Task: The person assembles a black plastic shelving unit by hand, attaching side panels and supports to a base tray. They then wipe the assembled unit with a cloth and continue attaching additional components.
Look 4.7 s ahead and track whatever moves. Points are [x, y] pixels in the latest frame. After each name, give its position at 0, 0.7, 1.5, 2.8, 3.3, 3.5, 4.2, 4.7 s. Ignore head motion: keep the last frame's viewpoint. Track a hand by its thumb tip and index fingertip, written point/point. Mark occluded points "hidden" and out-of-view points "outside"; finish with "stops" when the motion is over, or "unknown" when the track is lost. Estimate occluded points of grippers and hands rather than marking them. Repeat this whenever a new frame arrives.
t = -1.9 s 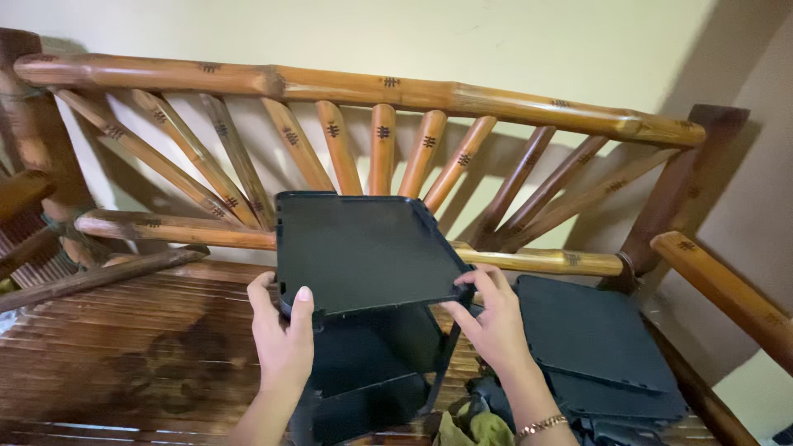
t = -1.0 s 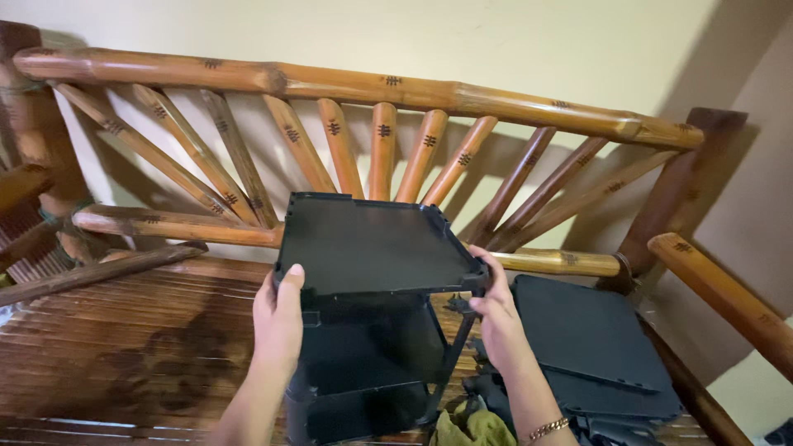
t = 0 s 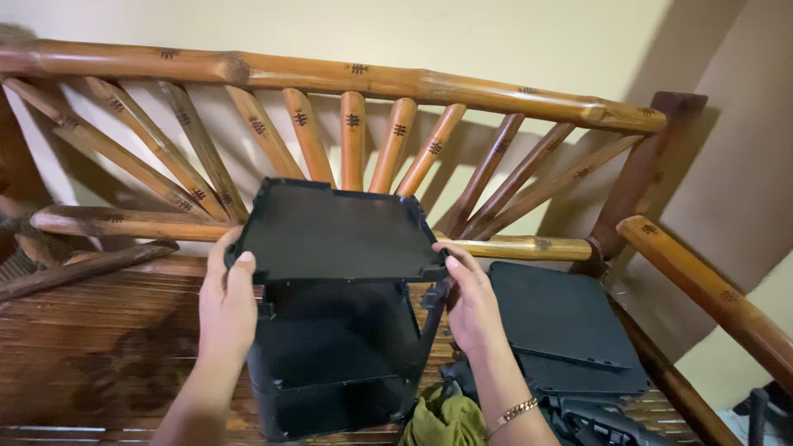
black plastic shelf tray: [337, 233] [386, 256] [405, 217] [357, 225] [351, 231] stops
left hand: [245, 259]/[242, 235] [267, 224]/[259, 244] [256, 216]/[274, 201] [297, 238]/[274, 213] [277, 254]/[257, 231] [285, 253]/[262, 230] [301, 264]/[275, 242] [277, 257]/[268, 234]
right hand: [452, 261]/[438, 249] [518, 251]/[506, 246] [556, 251]/[521, 234] [477, 253]/[463, 258] [459, 265]/[450, 268] [463, 265]/[453, 264] [471, 257]/[450, 250] [467, 262]/[442, 253]

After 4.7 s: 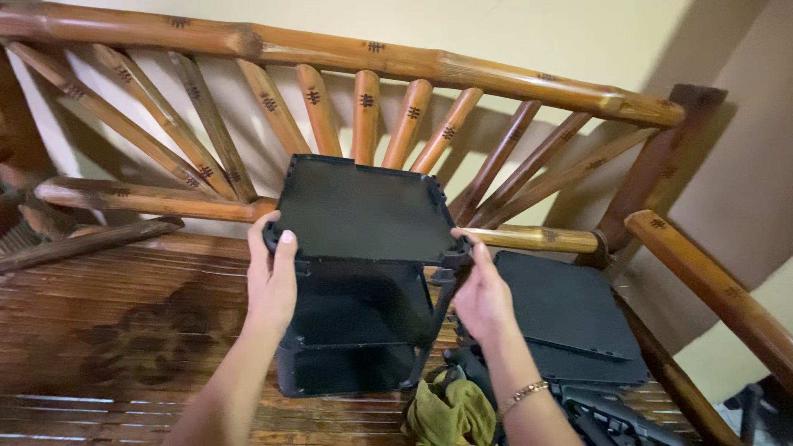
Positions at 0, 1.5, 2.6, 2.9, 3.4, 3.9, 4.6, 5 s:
left hand: [288, 234]/[278, 211] [281, 222]/[289, 219] [254, 227]/[285, 220] [326, 282]/[294, 235] [304, 285]/[301, 243] [311, 290]/[294, 237] [309, 289]/[293, 244] [317, 313]/[306, 283]
right hand: [480, 245]/[455, 236] [443, 258]/[449, 260] [460, 242]/[491, 231] [335, 281]/[321, 223] [330, 275]/[309, 252] [309, 274]/[304, 249] [316, 272]/[316, 250] [321, 277]/[324, 247]

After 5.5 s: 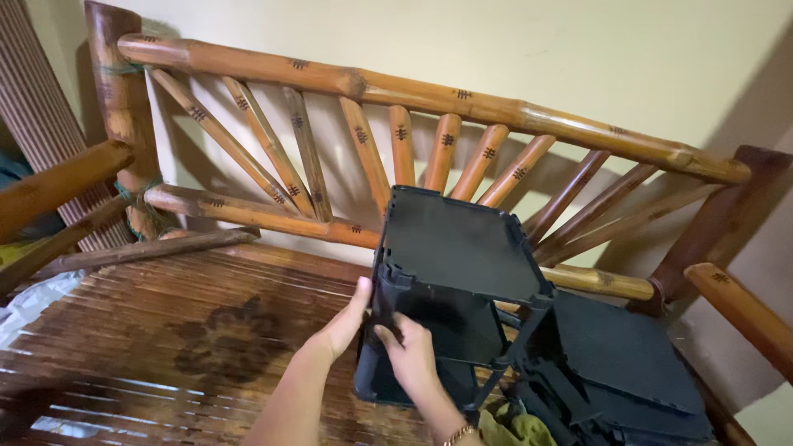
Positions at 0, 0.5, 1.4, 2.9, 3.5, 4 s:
black plastic corner support: [388, 307] [394, 305] [400, 305] [432, 329] [428, 364] [421, 328]
left hand: [365, 281]/[388, 299] [339, 247]/[376, 234] [348, 243]/[393, 241] [362, 245]/[405, 241] stops
right hand: [380, 330]/[381, 322] [391, 329]/[388, 323] [392, 334]/[394, 331] [400, 352]/[395, 334] [459, 373]/[452, 340] [429, 332]/[427, 292]

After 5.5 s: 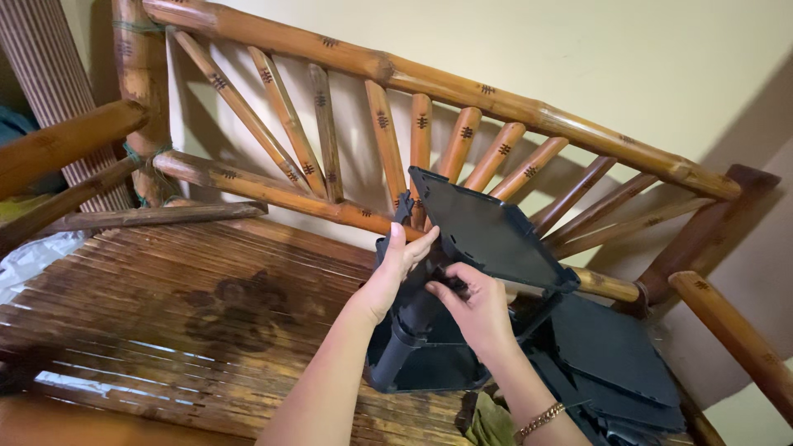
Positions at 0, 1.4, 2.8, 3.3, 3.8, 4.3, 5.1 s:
left hand: [393, 225]/[435, 229] [398, 227]/[430, 227] [405, 315]/[396, 269] [425, 230]/[455, 232] [396, 348]/[401, 307] [379, 359]/[390, 305] [391, 359]/[413, 308]
right hand: [430, 287]/[438, 288] [462, 308]/[475, 299] [464, 304]/[483, 294] [420, 310]/[421, 304] [415, 315]/[416, 310] [418, 315]/[419, 310] [418, 321]/[420, 305]

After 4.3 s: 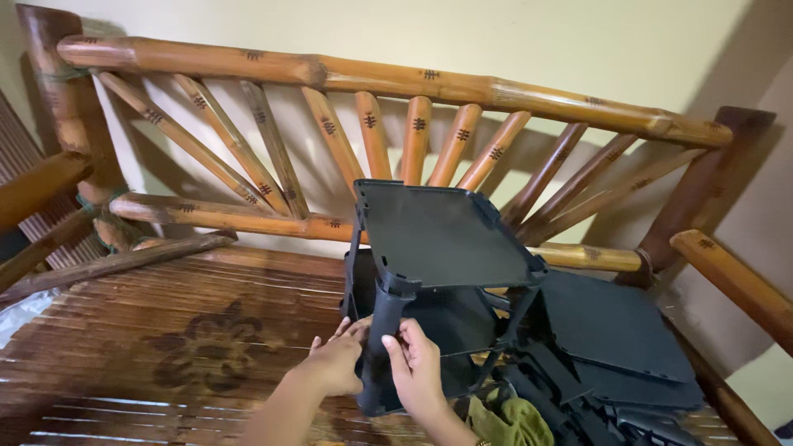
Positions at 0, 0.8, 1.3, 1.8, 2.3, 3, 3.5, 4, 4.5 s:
black plastic shelf tray: [442, 237] [442, 237] [442, 237] [457, 244] [446, 238] [442, 226] [430, 231] [432, 232] [437, 229]
black plastic corner support: [385, 326] [396, 327] [405, 314] [411, 334] [415, 325] hidden hidden hidden hidden
black plastic corner support: hidden hidden hidden hidden hidden [602, 377] [513, 373] [481, 318] [466, 320]
left hand: [353, 391]/[363, 327] [365, 390]/[386, 328] [375, 341]/[394, 307] [425, 299]/[430, 266] [435, 282]/[420, 267] [418, 276]/[406, 250] [409, 276]/[392, 245] [398, 271]/[388, 249] [397, 280]/[403, 276]
right hand: [386, 339]/[386, 333] [384, 348]/[385, 329] [392, 336]/[392, 321] [399, 345]/[398, 332] [394, 355]/[399, 347] [605, 387]/[637, 372] [521, 403]/[532, 379] [463, 340]/[458, 326] [450, 341]/[448, 329]

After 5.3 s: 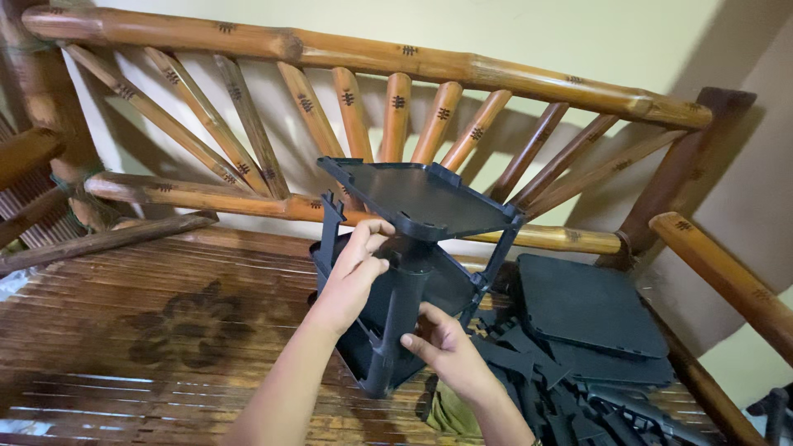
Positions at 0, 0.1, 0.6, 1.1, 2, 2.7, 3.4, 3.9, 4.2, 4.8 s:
black plastic corner support: [404, 305] [405, 306] [545, 318] [560, 444] [560, 444] hidden hidden hidden hidden hidden
black plastic corner support: hidden hidden hidden hidden [736, 391] [461, 304] [401, 298] [401, 297] [406, 299] [415, 302]
left hand: [383, 265]/[393, 230] [384, 270]/[394, 231] [403, 270]/[385, 224] [405, 266]/[386, 215] [390, 267]/[373, 219] [395, 277]/[383, 219] [363, 229]/[402, 213] [372, 229]/[402, 210] stops
right hand: [402, 340]/[397, 315] [402, 341]/[398, 316] [541, 335]/[548, 318] [533, 346]/[541, 326] [739, 404]/[760, 400] [460, 324]/[450, 307] [403, 313]/[395, 300] [401, 315]/[401, 312] [405, 314]/[402, 305] [425, 324]/[434, 265]

